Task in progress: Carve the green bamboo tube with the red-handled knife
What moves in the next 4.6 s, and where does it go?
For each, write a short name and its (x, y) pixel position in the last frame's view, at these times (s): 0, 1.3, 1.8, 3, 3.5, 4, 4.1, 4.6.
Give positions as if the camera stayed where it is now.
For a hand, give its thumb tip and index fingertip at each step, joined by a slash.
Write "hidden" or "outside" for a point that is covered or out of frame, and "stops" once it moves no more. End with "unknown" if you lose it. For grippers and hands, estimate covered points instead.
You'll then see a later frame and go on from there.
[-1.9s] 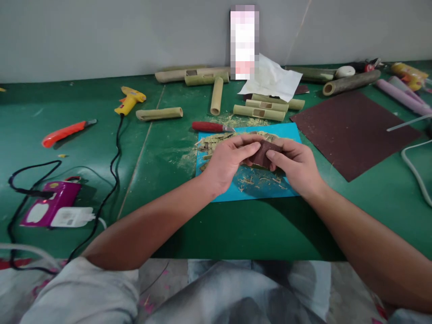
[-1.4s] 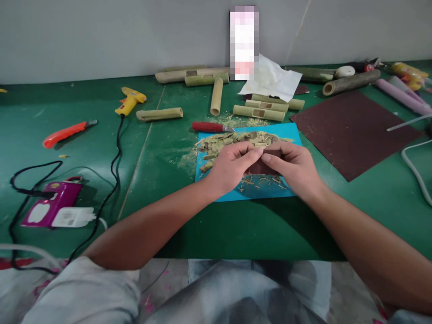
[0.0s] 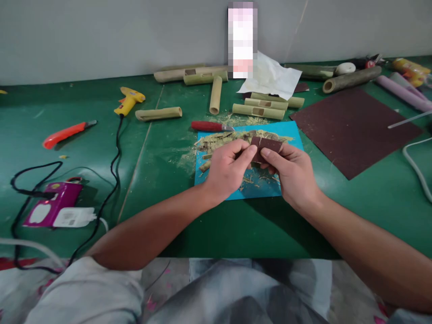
green bamboo tube with notch: hidden (266, 165) (267, 164) (253, 167) stops
larger brown sandpaper scrap: (270, 149) (327, 118) (314, 125) stops
small brown sandpaper strip: (255, 146) (244, 131) (238, 130) (229, 162) (229, 159) (226, 159) (224, 158) hidden
left hand: (256, 146)/(248, 164) (249, 134)/(243, 141) (238, 134)/(234, 136) (238, 157)/(242, 152) (239, 158)/(241, 152) (236, 156)/(240, 152) (236, 153)/(240, 151) (243, 159)/(245, 157)
right hand: (260, 150)/(262, 157) (315, 117)/(319, 119) (275, 172)/(280, 166) (258, 175)/(264, 175) (257, 177)/(263, 176) stops

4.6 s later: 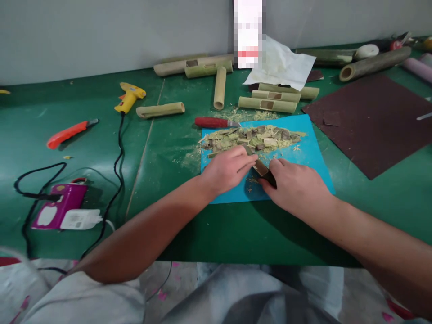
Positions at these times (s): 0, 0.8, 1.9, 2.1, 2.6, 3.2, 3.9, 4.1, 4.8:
left hand: (251, 157)/(253, 155) (249, 158)/(252, 155) (248, 159)/(250, 157) (247, 159)/(249, 156) (248, 162)/(249, 159) (247, 161)/(249, 158) (246, 162)/(248, 159) (245, 161)/(247, 158) (246, 162)/(245, 162)

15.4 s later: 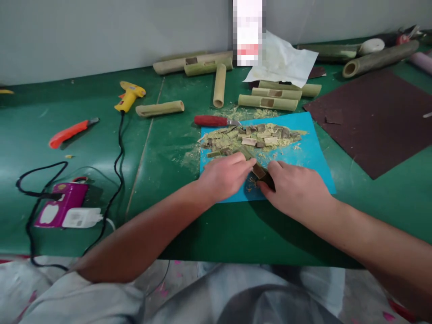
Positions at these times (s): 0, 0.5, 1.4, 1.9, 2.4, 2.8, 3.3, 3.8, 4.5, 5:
small brown sandpaper strip: hidden hidden hidden (229, 157) (224, 149) (233, 160) hidden hidden hidden hidden
left hand: (247, 161)/(250, 156) (246, 160)/(249, 154) (245, 160)/(249, 154) (240, 151)/(244, 148) (236, 144)/(242, 145) (246, 156)/(250, 149) (253, 160)/(253, 158) (249, 160)/(253, 153) (252, 165)/(253, 162) (248, 161)/(252, 154)
right hand: (265, 180)/(272, 178) (264, 179)/(271, 178) (265, 180)/(270, 178) (267, 175)/(275, 177) (269, 172)/(278, 174) (268, 175)/(277, 176) stops

